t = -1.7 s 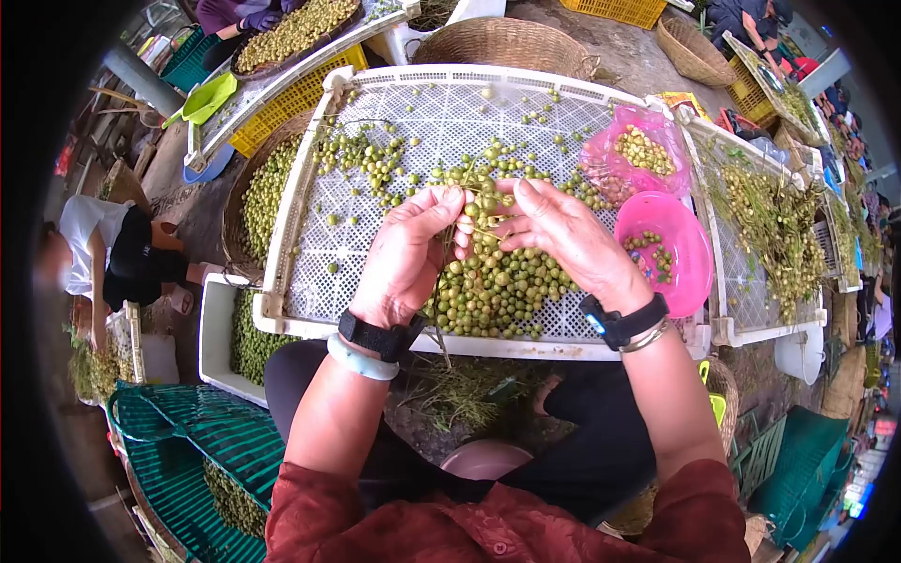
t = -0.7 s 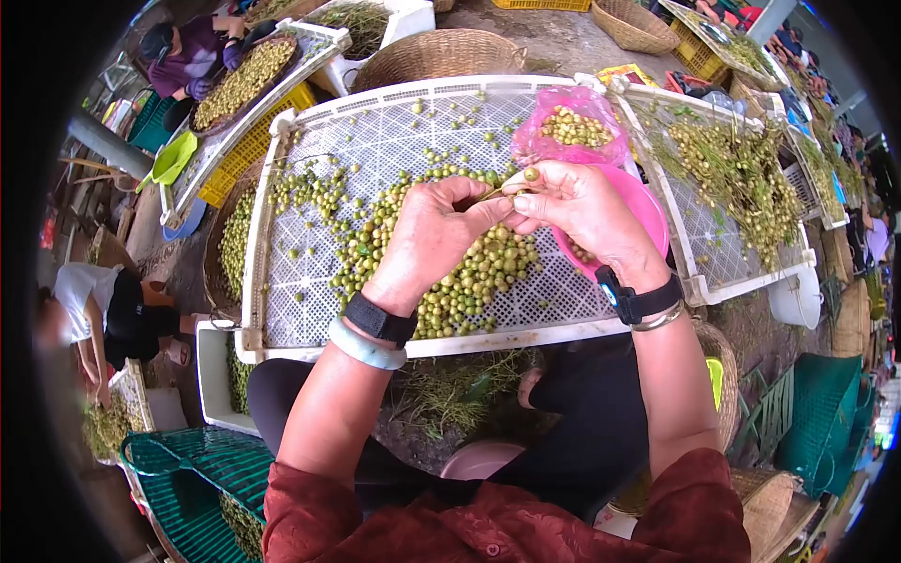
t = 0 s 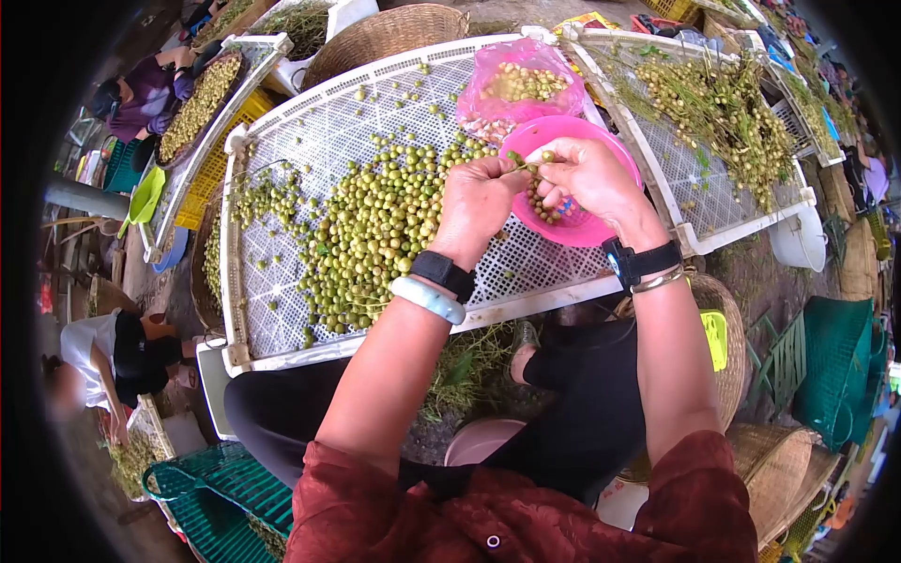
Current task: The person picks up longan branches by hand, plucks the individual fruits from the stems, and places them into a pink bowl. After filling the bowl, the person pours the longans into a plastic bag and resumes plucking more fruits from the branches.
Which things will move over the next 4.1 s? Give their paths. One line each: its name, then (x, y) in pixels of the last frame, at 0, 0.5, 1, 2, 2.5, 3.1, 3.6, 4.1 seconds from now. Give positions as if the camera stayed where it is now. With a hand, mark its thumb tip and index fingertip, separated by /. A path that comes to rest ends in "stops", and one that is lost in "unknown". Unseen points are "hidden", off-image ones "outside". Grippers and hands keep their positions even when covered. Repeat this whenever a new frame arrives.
pink plastic bowl: (570, 183) (570, 177) (531, 177) (489, 201) (483, 203) (493, 253) stops
thin longan branch: (521, 167) (482, 169) (365, 241) (374, 219) (411, 198) (436, 205) (454, 219) (454, 210)
left hand: (529, 172)/(529, 180) (483, 173)/(481, 184) (370, 211)/(370, 225) (386, 224)/(395, 228) (416, 207)/(427, 216) (437, 205)/(450, 218) (457, 213)/(472, 218) (482, 223)/(484, 225)
right hand: (540, 166)/(531, 166) (536, 236)/(538, 230) (510, 229)/(506, 231) (472, 256)/(511, 241) (495, 254)/(510, 241) (446, 153)/(437, 155) (450, 182)/(446, 197) (455, 191)/(457, 200)

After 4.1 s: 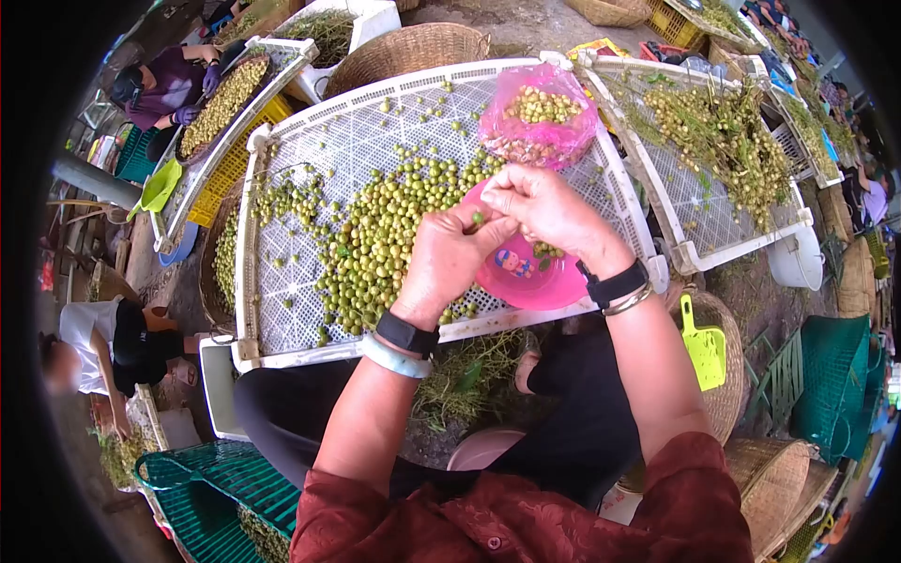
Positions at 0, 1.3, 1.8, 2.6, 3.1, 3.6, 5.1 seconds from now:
thin longan branch: (486, 215) (475, 204) (458, 205) (445, 204) (440, 219) (455, 214) (411, 224)
left hand: (512, 228)/(512, 230) (489, 211)/(498, 210) (476, 205)/(481, 208) (455, 201)/(459, 201) (454, 220)/(453, 224) (461, 223)/(468, 218) (411, 229)/(413, 223)
right hand: (488, 198)/(488, 207) (497, 189)/(491, 192) (502, 195)/(490, 189) (467, 212)/(467, 207) (494, 195)/(493, 191) (462, 213)/(464, 210) (442, 210)/(433, 207)

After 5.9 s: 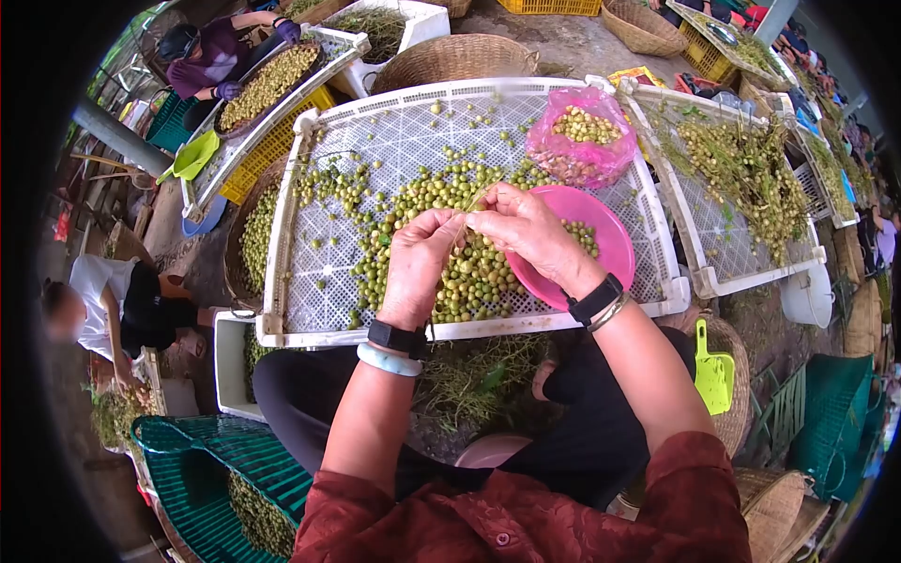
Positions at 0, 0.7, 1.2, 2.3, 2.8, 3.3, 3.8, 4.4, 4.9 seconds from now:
thin longan branch: (465, 215) (403, 252) (441, 222) (423, 235) (389, 254) (390, 254) (390, 233) (418, 221) (405, 216)
left hand: (461, 221)/(466, 225) (403, 212)/(423, 214) (432, 219)/(445, 235) (417, 202)/(424, 223) (382, 202)/(393, 217) (384, 207)/(397, 222) (412, 223)/(408, 210) (435, 211)/(436, 214) (418, 211)/(429, 218)
right hand: (473, 219)/(477, 216) (464, 208)/(473, 200) (444, 215)/(446, 217) (438, 231)/(444, 230) (536, 220)/(540, 221) (476, 203)/(460, 202) (458, 224)/(457, 219) (506, 165)/(512, 171) (600, 86)/(606, 88)

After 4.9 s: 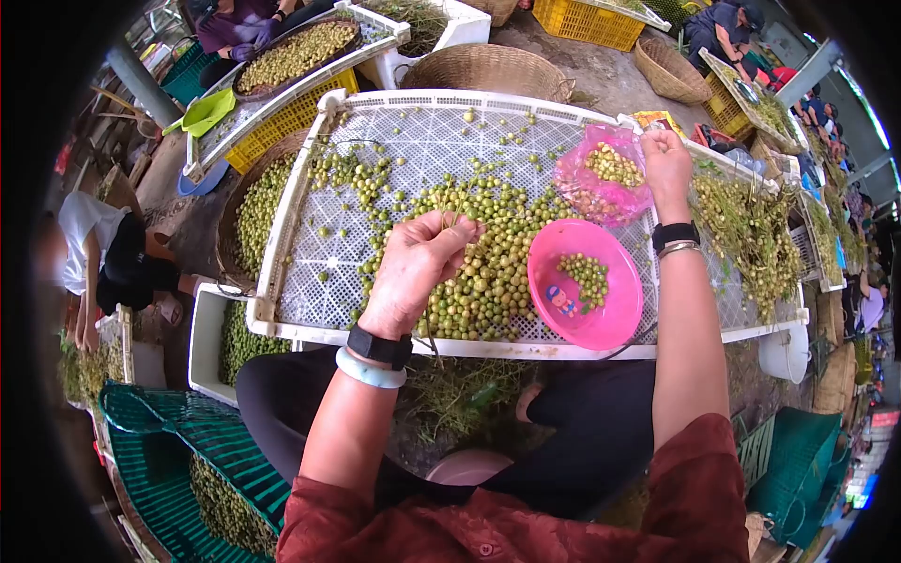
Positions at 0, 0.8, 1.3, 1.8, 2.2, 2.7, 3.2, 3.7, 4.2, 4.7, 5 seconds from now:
thin longan branch: (453, 229) (463, 251) (432, 275) (438, 261) (427, 273) (407, 320) (429, 275) (436, 265) (440, 260) (403, 314) (371, 322)
left hand: (469, 227)/(477, 237) (472, 261)/(471, 275) (427, 242)/(442, 244) (464, 269)/(459, 261) (441, 255)/(441, 258) (394, 240)/(395, 255) (451, 268)/(444, 277) (447, 261)/(439, 274) (454, 268)/(454, 266) (404, 244)/(415, 254) (329, 232)/(340, 243)
right hand: (645, 135)/(649, 138) (486, 241)/(478, 239) (481, 261)/(466, 255) (472, 252)/(477, 258) (462, 254)/(462, 257) (451, 257)/(442, 254) (457, 258)/(443, 259) (472, 244)/(471, 249) (471, 253)/(466, 255) (496, 233)/(477, 234) (478, 267)/(464, 270)

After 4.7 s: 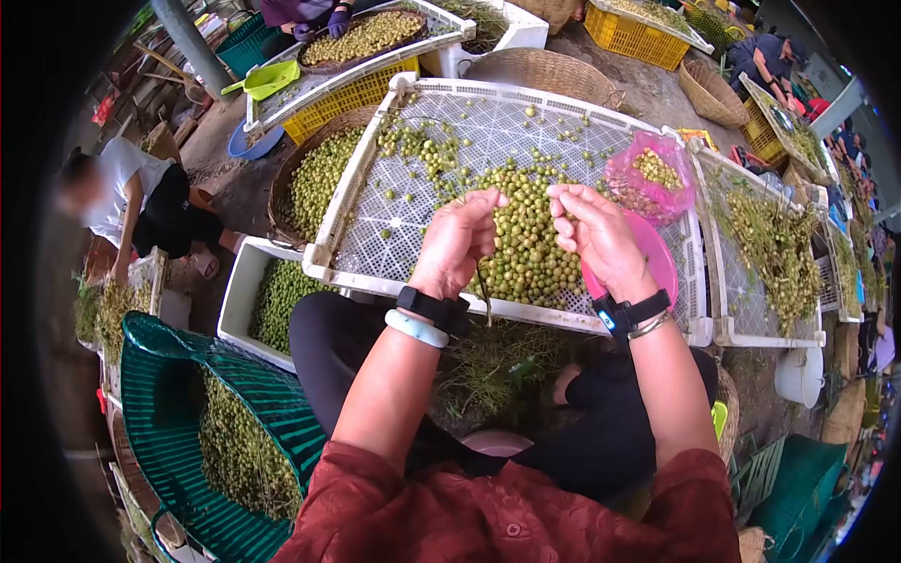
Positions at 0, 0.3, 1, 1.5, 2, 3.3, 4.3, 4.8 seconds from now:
thin longan branch: (481, 253) (453, 254) (457, 230) (471, 226) (484, 213) (501, 205) (494, 210) (479, 204)
left hand: (492, 192)/(499, 202) (430, 170)/(439, 180) (485, 207)/(485, 213) (490, 214)/(497, 216) (513, 215)/(513, 224) (521, 209)/(528, 222) (517, 215)/(519, 225) (501, 213)/(506, 217)
right hand: (569, 194)/(553, 194) (550, 222)/(536, 226) (507, 238)/(511, 251) (507, 246)/(507, 257) (522, 226)/(525, 225) (537, 217)/(536, 220) (531, 221)/(535, 224) (528, 230)/(533, 227)

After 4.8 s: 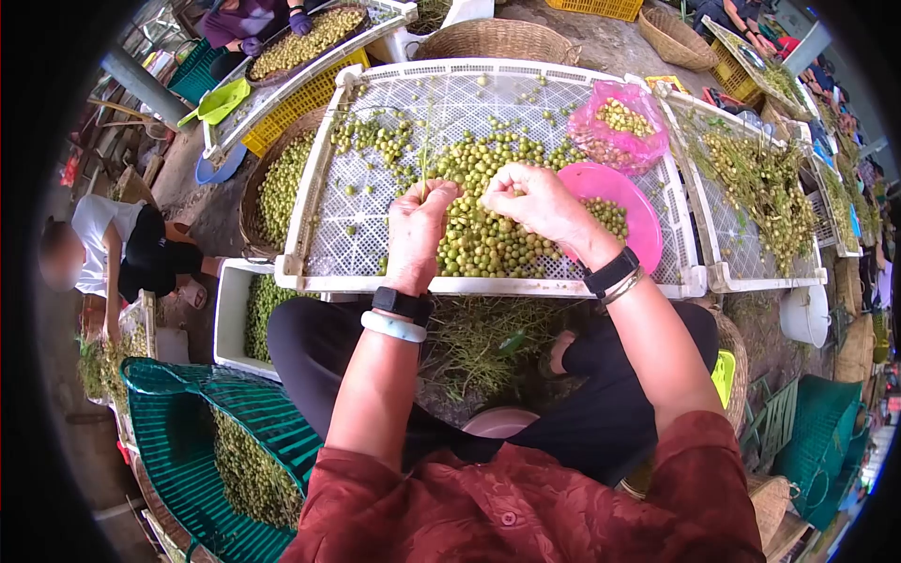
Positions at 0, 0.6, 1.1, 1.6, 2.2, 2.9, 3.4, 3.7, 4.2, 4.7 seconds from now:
thin longan branch: (425, 183) (525, 159) (605, 178) (610, 181) (604, 176) (620, 174) (609, 174) (595, 164) (574, 153) (575, 173)
left hand: (450, 188)/(457, 191) (523, 164)/(531, 179) (627, 188)/(631, 194) (619, 197)/(623, 195) (602, 181)/(606, 193) (629, 193)/(628, 176) (612, 185)/(609, 180) (599, 173)/(597, 179) (574, 145)/(576, 148) (583, 198)/(581, 196)
right hand: (481, 201)/(488, 197) (556, 133)/(527, 152) (616, 161)/(613, 171) (610, 190)/(609, 190) (611, 169)/(610, 176) (628, 166)/(619, 174) (611, 169)/(602, 177) (610, 170)/(601, 175) (588, 177)/(581, 192) (590, 180)/(583, 183)

